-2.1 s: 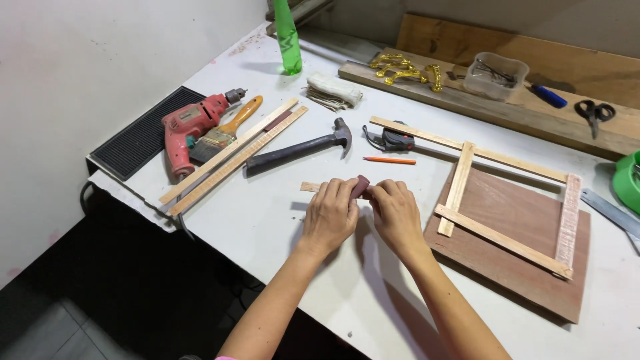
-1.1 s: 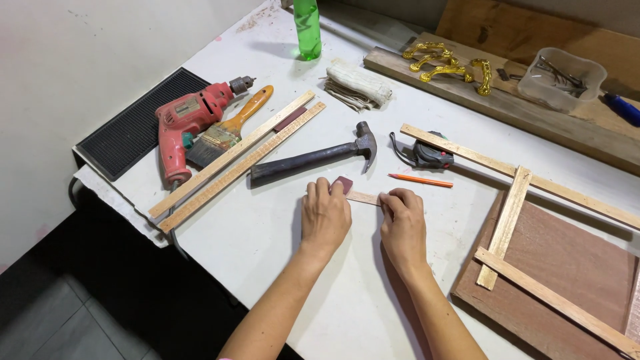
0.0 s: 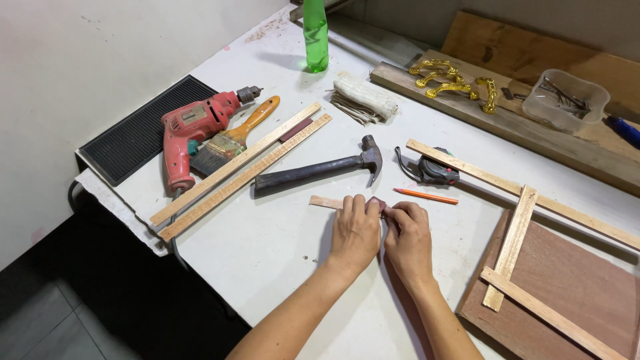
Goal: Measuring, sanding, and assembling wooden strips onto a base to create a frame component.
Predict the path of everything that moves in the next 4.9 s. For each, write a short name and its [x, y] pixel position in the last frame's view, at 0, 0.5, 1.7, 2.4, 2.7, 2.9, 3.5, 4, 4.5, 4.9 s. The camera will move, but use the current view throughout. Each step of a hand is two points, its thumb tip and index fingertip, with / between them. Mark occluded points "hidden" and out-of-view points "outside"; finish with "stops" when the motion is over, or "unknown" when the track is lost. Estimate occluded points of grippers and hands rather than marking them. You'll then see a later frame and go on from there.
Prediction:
folded maroon sandpaper: [376, 205] [371, 199] [330, 191] [347, 195] [352, 199] [323, 194] [329, 196] [378, 207] [332, 200] [339, 202]
left hand: [372, 215]/[374, 206] [369, 209]/[368, 202] [333, 200]/[330, 192] [343, 207]/[344, 199] [347, 211]/[353, 203] [320, 204]/[320, 198] [328, 205]/[329, 200] [371, 216]/[377, 207] [331, 210]/[327, 200] [336, 214]/[340, 205]

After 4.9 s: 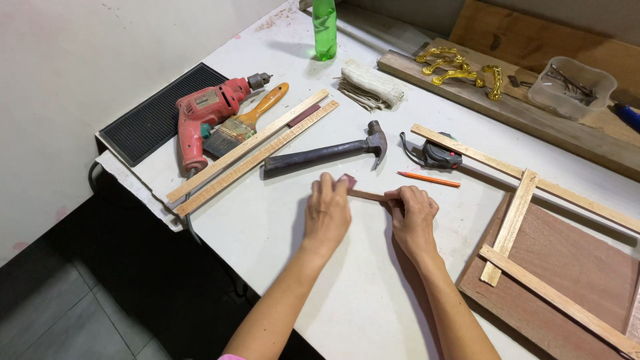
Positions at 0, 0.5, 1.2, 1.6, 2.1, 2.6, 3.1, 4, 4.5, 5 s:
folded maroon sandpaper: [347, 183] [371, 189] [354, 185] [354, 185] [367, 189] [379, 190] [346, 184] [382, 195] [347, 186] [326, 188]
left hand: [344, 194]/[348, 186] [368, 205]/[367, 189] [348, 184]/[350, 178] [359, 196]/[349, 181] [362, 203]/[367, 189] [368, 202]/[376, 188] [342, 198]/[344, 188] [372, 208]/[377, 199] [345, 200]/[346, 193] [324, 202]/[323, 194]
right hand: [390, 202]/[388, 199] [391, 201]/[389, 198] [391, 206]/[391, 201] [388, 209]/[387, 204] [395, 219]/[385, 198] stops

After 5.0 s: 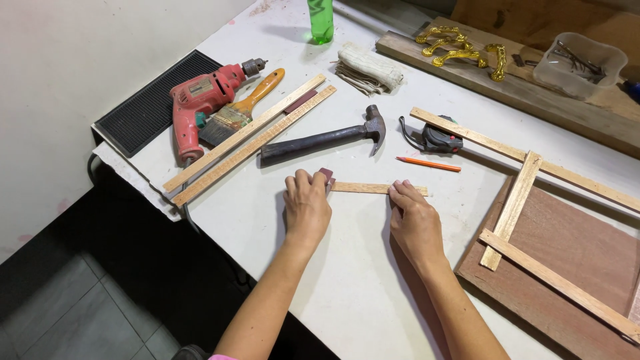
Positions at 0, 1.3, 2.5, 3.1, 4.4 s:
short wooden strip: [369, 188] [340, 187] [338, 181] stops
folded maroon sandpaper: [324, 177] [319, 188] [351, 166] [360, 163] [366, 162]
left hand: [322, 191]/[321, 184] [308, 207]/[311, 204] [322, 204]/[325, 181] stops
right hand: [398, 206]/[391, 188] [331, 208]/[324, 180] [360, 185]/[355, 162] [371, 184]/[362, 161] [382, 182]/[371, 160]

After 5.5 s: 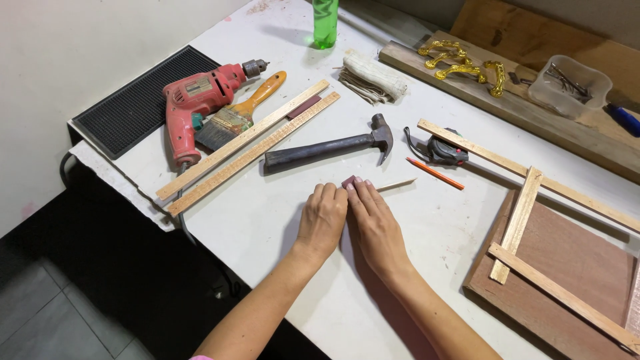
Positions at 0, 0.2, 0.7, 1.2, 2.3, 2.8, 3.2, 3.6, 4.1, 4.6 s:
folded maroon sandpaper: [349, 183] [368, 181] [353, 185] [389, 174] [356, 196] [412, 182] [374, 190] [368, 189] [407, 181] [396, 184]
right hand: [360, 216]/[352, 184] [384, 209]/[370, 179] [364, 217]/[356, 185] [395, 203]/[390, 171] [368, 228]/[357, 196] [431, 210]/[416, 180] [392, 217]/[379, 186] [377, 216]/[370, 189] [420, 211]/[410, 180] [413, 208]/[400, 181]

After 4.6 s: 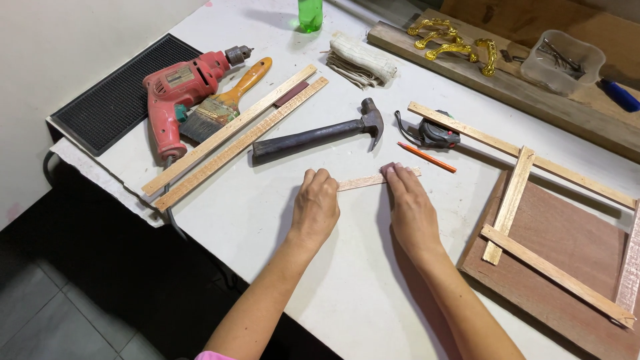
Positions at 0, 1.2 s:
folded maroon sandpaper: [387, 170] [350, 179]
right hand: [404, 194]/[391, 167] [361, 210]/[353, 178]

